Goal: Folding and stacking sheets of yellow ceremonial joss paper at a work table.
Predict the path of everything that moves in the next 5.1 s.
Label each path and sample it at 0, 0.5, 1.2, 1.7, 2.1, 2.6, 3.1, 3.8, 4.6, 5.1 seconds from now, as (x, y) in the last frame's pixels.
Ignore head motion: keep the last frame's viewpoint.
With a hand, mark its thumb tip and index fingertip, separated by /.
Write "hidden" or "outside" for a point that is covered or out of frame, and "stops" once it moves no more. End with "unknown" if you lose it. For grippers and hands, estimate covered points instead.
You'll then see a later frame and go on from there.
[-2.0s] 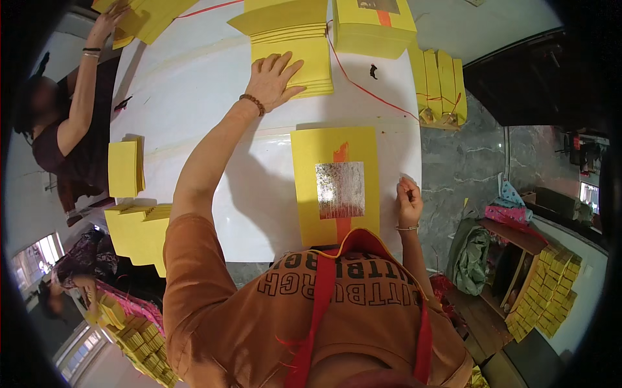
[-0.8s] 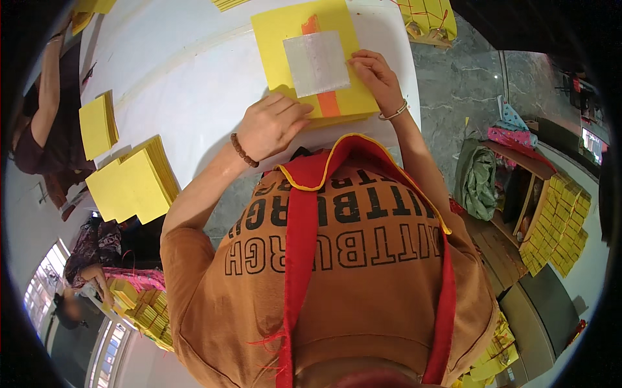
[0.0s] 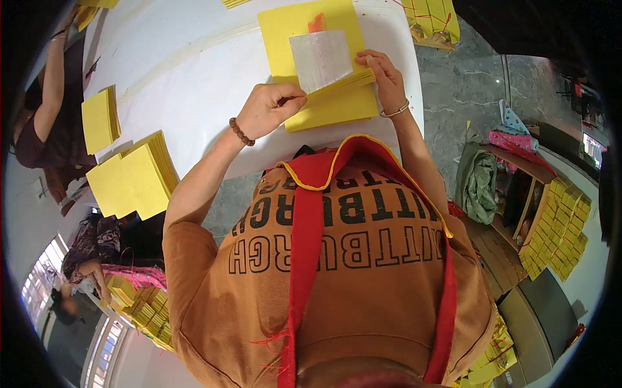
yellow joss paper sheaf with silver foil: (319, 58) (319, 59) (318, 58) (323, 60) (325, 88) (318, 75) stops
left hand: (300, 101)/(299, 101) (296, 95)/(299, 98) (293, 93)/(296, 97) (289, 111)/(293, 73) (282, 110)/(290, 92) (280, 81)/(281, 87) (281, 78)/(279, 86) (278, 77)/(274, 80) (322, 79)/(330, 54) (310, 100)/(308, 64)
right hand: (369, 61)/(356, 61) (388, 61)/(360, 61) (382, 62)/(361, 60) (362, 76)/(360, 65) (371, 100)/(366, 93) (357, 79)/(362, 62) (356, 76)/(359, 59) (354, 72)/(357, 58) (308, 88)/(313, 51) (307, 89)/(311, 51)

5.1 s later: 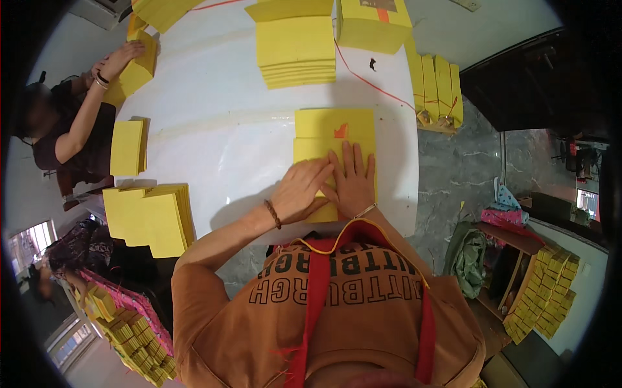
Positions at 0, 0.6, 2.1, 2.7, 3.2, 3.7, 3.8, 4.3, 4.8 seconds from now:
yellow joss paper sheaf with silver foil: (330, 165) (327, 67) (305, 46) hidden hidden hidden hidden hidden hidden
yellow joss paper sheaf with silver foil: hidden (338, 168) (338, 168) (339, 163) (339, 164) (339, 164) (340, 164) (341, 165) (343, 157)
left hand: (327, 195)/(330, 165) (293, 90)/(311, 64) (299, 76)/(305, 50) (320, 216)/(333, 196) (320, 199)/(319, 196) (318, 197)/(318, 196) (318, 196)/(318, 196) (315, 208)/(327, 187) (307, 168)/(308, 163)
right hand: (324, 183)/(334, 151) (403, 176)/(404, 168) (376, 190)/(381, 174) (366, 177)/(364, 169) (377, 169)/(365, 167) (377, 168)/(365, 166) (378, 168)/(366, 166) (368, 182)/(367, 171) (369, 176)/(369, 164)

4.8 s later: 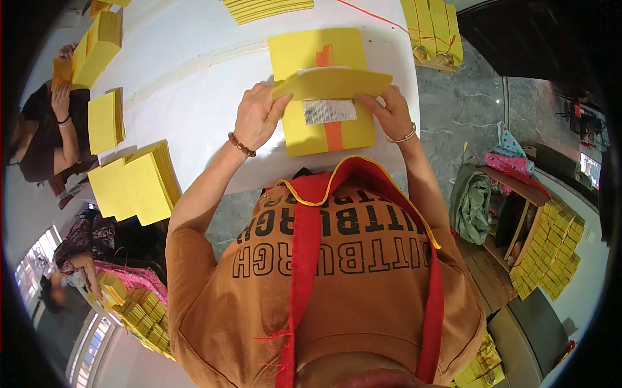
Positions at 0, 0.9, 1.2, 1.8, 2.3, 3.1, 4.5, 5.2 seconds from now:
yellow joss paper sheaf with silver foil: (327, 80) (318, 63) (317, 61) (316, 58) (319, 62) outside hidden hidden
yellow joss paper sheaf with silver foil: hidden hidden hidden hidden hidden (322, 100) (319, 87) (320, 84)
left hand: (287, 97)/(288, 92) (284, 68)/(277, 65) (333, 87)/(339, 57) (325, 89)/(333, 60) (317, 98)/(323, 59) outside (310, 147)/(320, 119) (303, 127)/(304, 126)
right hand: (360, 100)/(359, 88) (354, 68)/(358, 57) (354, 68)/(359, 58) (319, 98)/(314, 64) (323, 92)/(321, 61) (392, 93)/(389, 85) (348, 107)/(347, 93) (370, 90)/(352, 97)

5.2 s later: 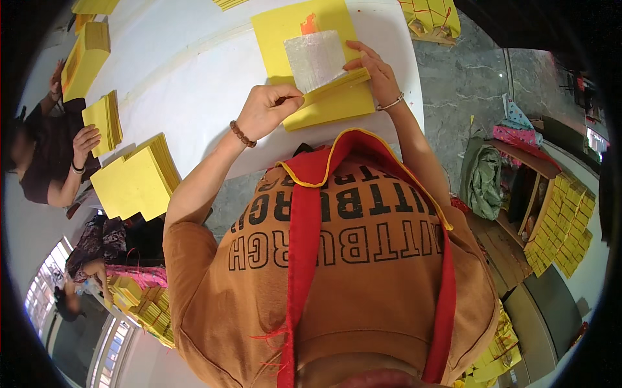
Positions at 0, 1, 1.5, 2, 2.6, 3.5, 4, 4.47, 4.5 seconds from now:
yellow joss paper sheaf with silver foil: (313, 60) (314, 58) (315, 60) (319, 71) (312, 67) (311, 64) (311, 66) (280, 14) (274, 1)
left hand: (296, 102)/(298, 102) (292, 92)/(295, 97) (280, 98)/(289, 73) (279, 95)/(279, 91) (279, 75)/(272, 70) (319, 75)/(318, 48) (314, 98)/(315, 60) (248, 9)/outside outside
right hand: (363, 58)/(346, 68) (370, 57)/(346, 59) (353, 78)/(348, 68) (351, 84)/(350, 75) (346, 65)/(354, 48) (311, 90)/(313, 54) (339, 67)/(342, 34) (403, 72)/(408, 62) (402, 71)/(407, 62)

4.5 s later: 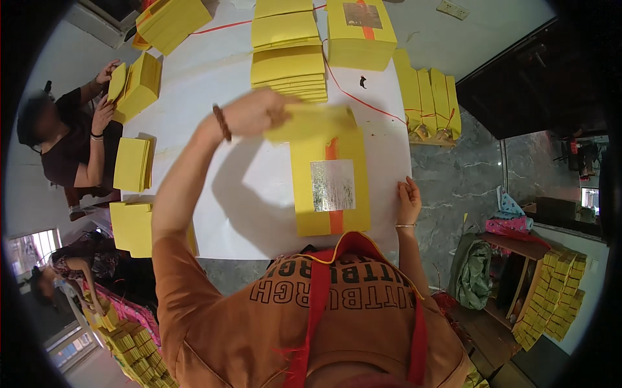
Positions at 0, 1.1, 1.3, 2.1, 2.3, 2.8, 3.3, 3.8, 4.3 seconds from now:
yellow joss paper sheaf with silver foil: (309, 123) (286, 65) (288, 65) (277, 24) (285, 36) (286, 34) (286, 31) (286, 31) hidden
left hand: (284, 117)/(302, 108) (288, 82)/(294, 64) (296, 91)/(294, 69) (288, 38)/(290, 32) (295, 46)/(295, 37) (298, 42)/(296, 34) (279, 62)/(280, 54) (285, 177)/(285, 164) (293, 176)/(282, 159)
right hand: (400, 186)/(405, 177) (399, 190)/(402, 183) (398, 190)/(401, 183) (398, 193)/(400, 186) (399, 194)/(400, 187) (399, 192)/(400, 187) (397, 189)/(399, 184) (358, 174)/(360, 156) (345, 172)/(346, 153)

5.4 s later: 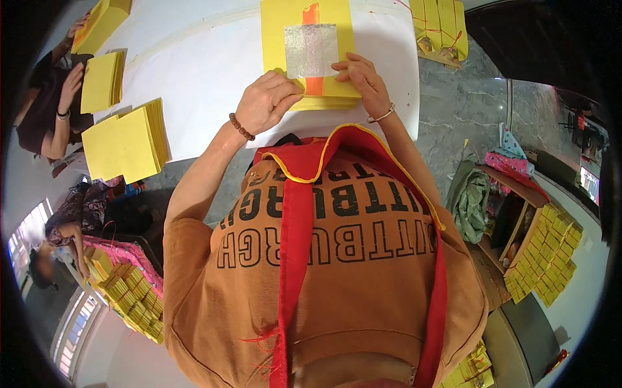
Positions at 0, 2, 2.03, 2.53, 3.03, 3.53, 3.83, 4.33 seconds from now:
left hand: (299, 99)/(298, 90) (275, 75)/(273, 75) (275, 70)/(273, 73) (274, 56)/(269, 74) (312, 60)/(304, 36) (320, 75)/(320, 45) (301, 66)/(299, 39) (302, 93)/(310, 61)
right hand: (350, 73)/(338, 79) (343, 84)/(342, 75) (342, 79)/(342, 69) (339, 62)/(345, 46) (337, 61)/(343, 46) (307, 81)/(304, 46) (299, 83)/(302, 51) (309, 76)/(308, 40)

